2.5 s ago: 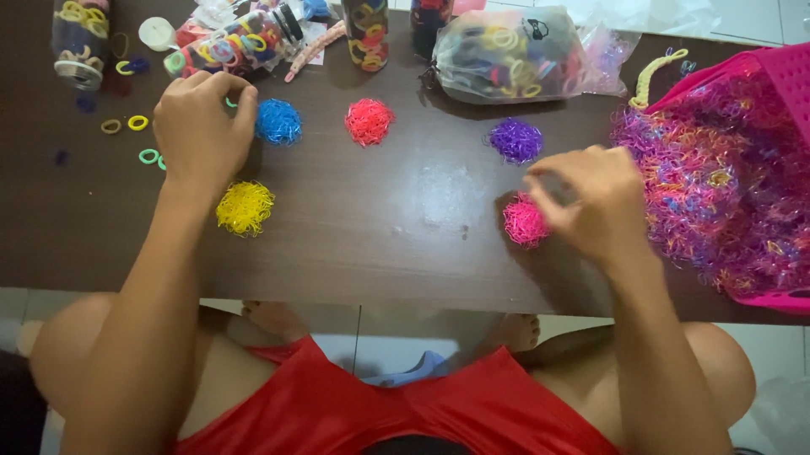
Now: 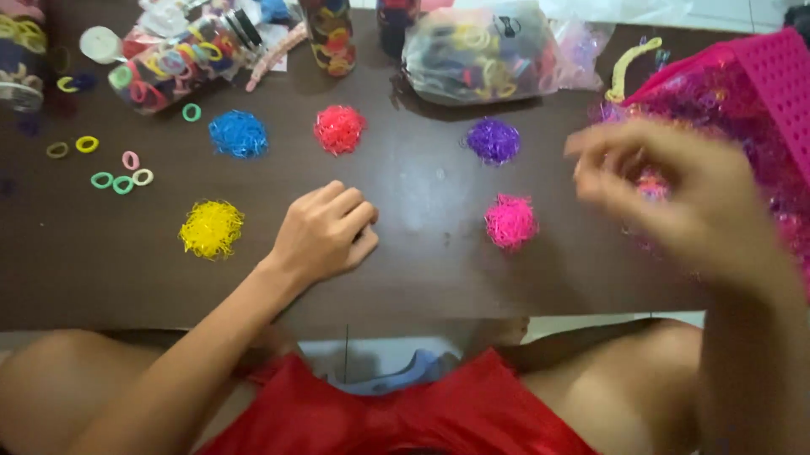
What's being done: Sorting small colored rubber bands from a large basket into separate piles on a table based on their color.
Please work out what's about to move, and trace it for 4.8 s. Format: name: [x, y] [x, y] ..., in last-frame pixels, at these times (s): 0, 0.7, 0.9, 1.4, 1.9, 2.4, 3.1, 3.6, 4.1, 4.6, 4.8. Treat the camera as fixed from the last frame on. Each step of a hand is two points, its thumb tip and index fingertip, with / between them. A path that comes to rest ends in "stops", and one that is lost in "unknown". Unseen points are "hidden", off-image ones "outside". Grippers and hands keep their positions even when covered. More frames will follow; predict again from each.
small red rubber band: hidden hidden hidden hidden hidden hidden hidden [588, 125] [488, 183] [376, 154] [328, 113]
left hand: [363, 216]/[362, 226] [365, 214]/[364, 223] [367, 214]/[364, 223] [366, 214]/[363, 221] [364, 212]/[362, 220] [363, 212]/[360, 218] [360, 211]/[360, 219] [362, 212]/[363, 218] [415, 225]/[409, 205] [375, 159]/[373, 151] [325, 117]/[322, 112]
right hand: [582, 198]/[580, 174] [643, 155]/[645, 145] [641, 153]/[642, 144] [620, 131]/[619, 118] [599, 137]/[607, 111] [598, 134]/[600, 115] [603, 128]/[608, 120] [591, 124]/[587, 117] [494, 174]/[501, 171] [460, 213]/[455, 191] [481, 202]/[478, 185]

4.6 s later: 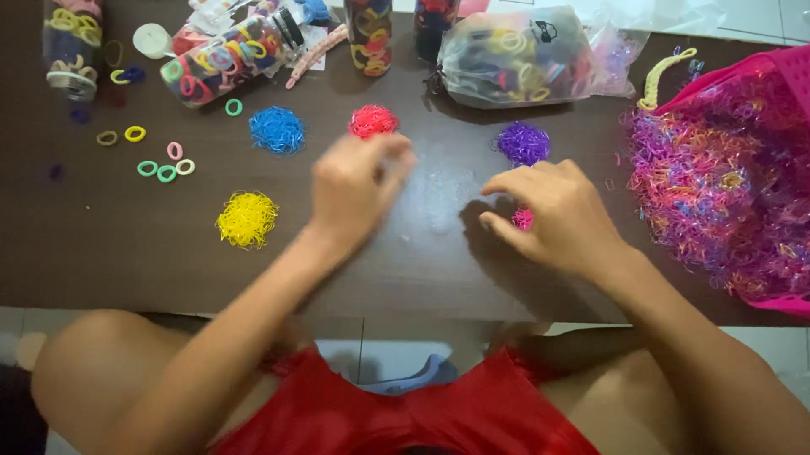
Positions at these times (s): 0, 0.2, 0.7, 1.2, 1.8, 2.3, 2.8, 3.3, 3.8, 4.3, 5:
small red rubber band: [410, 154] [364, 114] hidden hidden hidden hidden hidden hidden hidden hidden hidden
left hand: [409, 159]/[407, 150] [360, 117]/[359, 112] [389, 124]/[388, 124] [427, 190]/[426, 198] stops
right hand: [490, 214]/[487, 193] [510, 204]/[508, 187] [575, 155]/[566, 139] [660, 131]/[660, 125] [634, 153]/[637, 141] [670, 126]/[667, 124] [643, 144]/[645, 134] [638, 138]/[644, 129] [617, 137]/[614, 129] [578, 168]/[575, 145] [596, 155]/[576, 148]

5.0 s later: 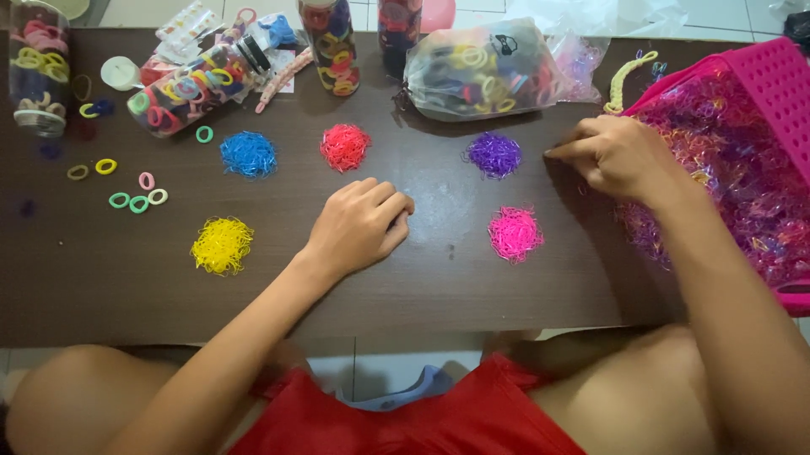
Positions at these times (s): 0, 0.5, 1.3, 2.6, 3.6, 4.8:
small purple rubber band: [547, 155] [553, 151] [552, 155] [563, 150] hidden hidden
right hand: [569, 160]/[550, 154] [565, 154]/[580, 149] [559, 163]/[570, 147] [576, 159]/[576, 149] [556, 172]/[578, 162] [603, 162]/[601, 147]

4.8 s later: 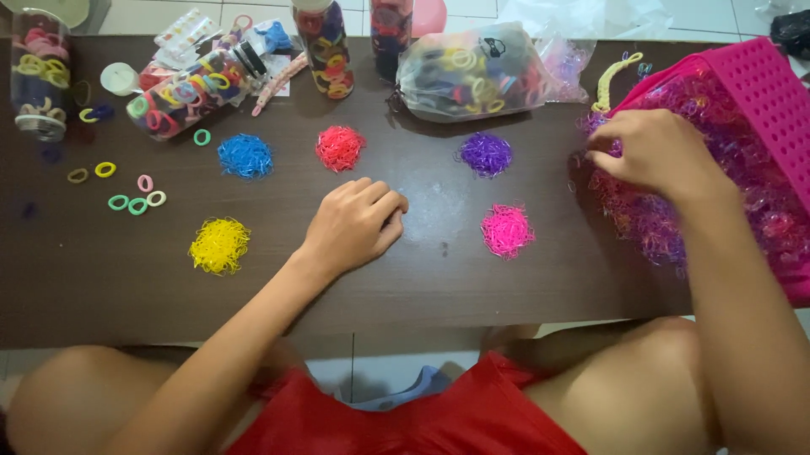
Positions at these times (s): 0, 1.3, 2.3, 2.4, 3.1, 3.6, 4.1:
small yellow rubber band: hidden hidden hidden hidden [479, 217] [308, 200] [226, 227]
left hand: [396, 207]/[398, 211] [397, 209]/[398, 211] [395, 208]/[397, 212] [396, 208]/[398, 211] [436, 238]/[435, 201] [302, 204]/[299, 196] [219, 224]/[226, 226]
right hand: [593, 160]/[591, 147] [630, 144]/[621, 138] [592, 194]/[602, 188] [594, 188]/[599, 177] [485, 214]/[492, 207] [479, 213]/[477, 184] [509, 187]/[514, 171]

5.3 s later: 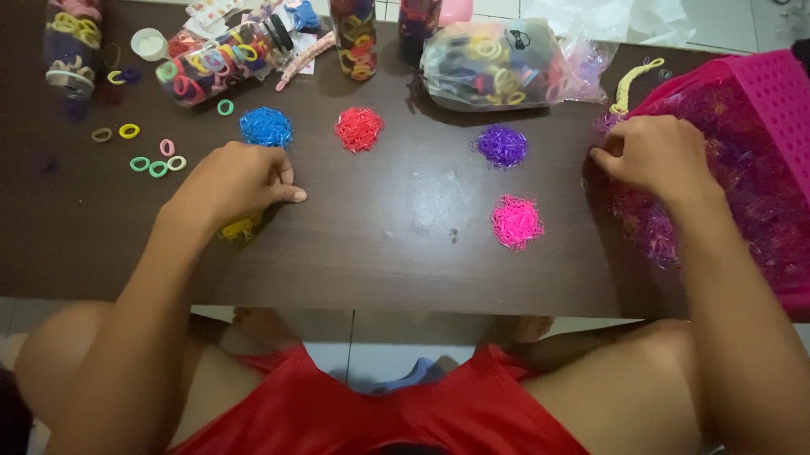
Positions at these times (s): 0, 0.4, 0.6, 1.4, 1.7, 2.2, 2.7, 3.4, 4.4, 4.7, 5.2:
small blue rubber band: hidden hidden [579, 142] [568, 141] [461, 202] [328, 139] [266, 114] hidden hidden hidden hidden
left hand: [302, 201]/[281, 192] [302, 202]/[281, 191] [302, 201]/[282, 193] [304, 200]/[284, 188] [403, 219]/[405, 190] [322, 145]/[322, 142] [260, 110]/[262, 104] [396, 210]/[388, 207] stops
right hand: [592, 153]/[613, 153] [590, 148]/[603, 149] [583, 146]/[585, 139] [571, 138]/[567, 142] [468, 196]/[461, 194] [459, 194]/[456, 182] [573, 129]/[570, 122] [603, 166]/[608, 149] [605, 149]/[604, 142] [609, 160]/[606, 153] [573, 159]/[586, 155]

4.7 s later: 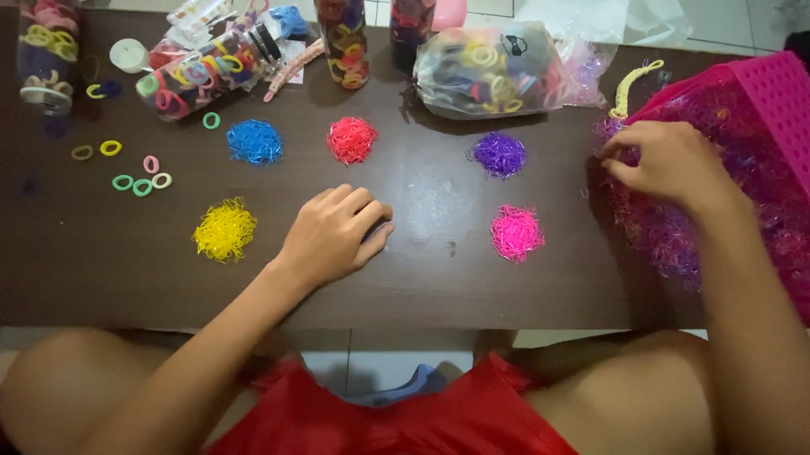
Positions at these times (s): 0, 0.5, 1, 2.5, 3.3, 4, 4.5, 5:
small thin rubber band: hidden [570, 161] [471, 204] hidden hidden hidden hidden hidden
left hand: [390, 223]/[383, 218] [390, 224]/[382, 219] [444, 215]/[446, 197] [427, 216]/[419, 201] stops
right hand: [607, 164]/[604, 157] [570, 165]/[584, 160] [481, 203]/[479, 203] [583, 198]/[589, 177] [566, 164]/[583, 155] [621, 136]/[626, 138] [649, 146]/[656, 150] [665, 151]/[666, 146]

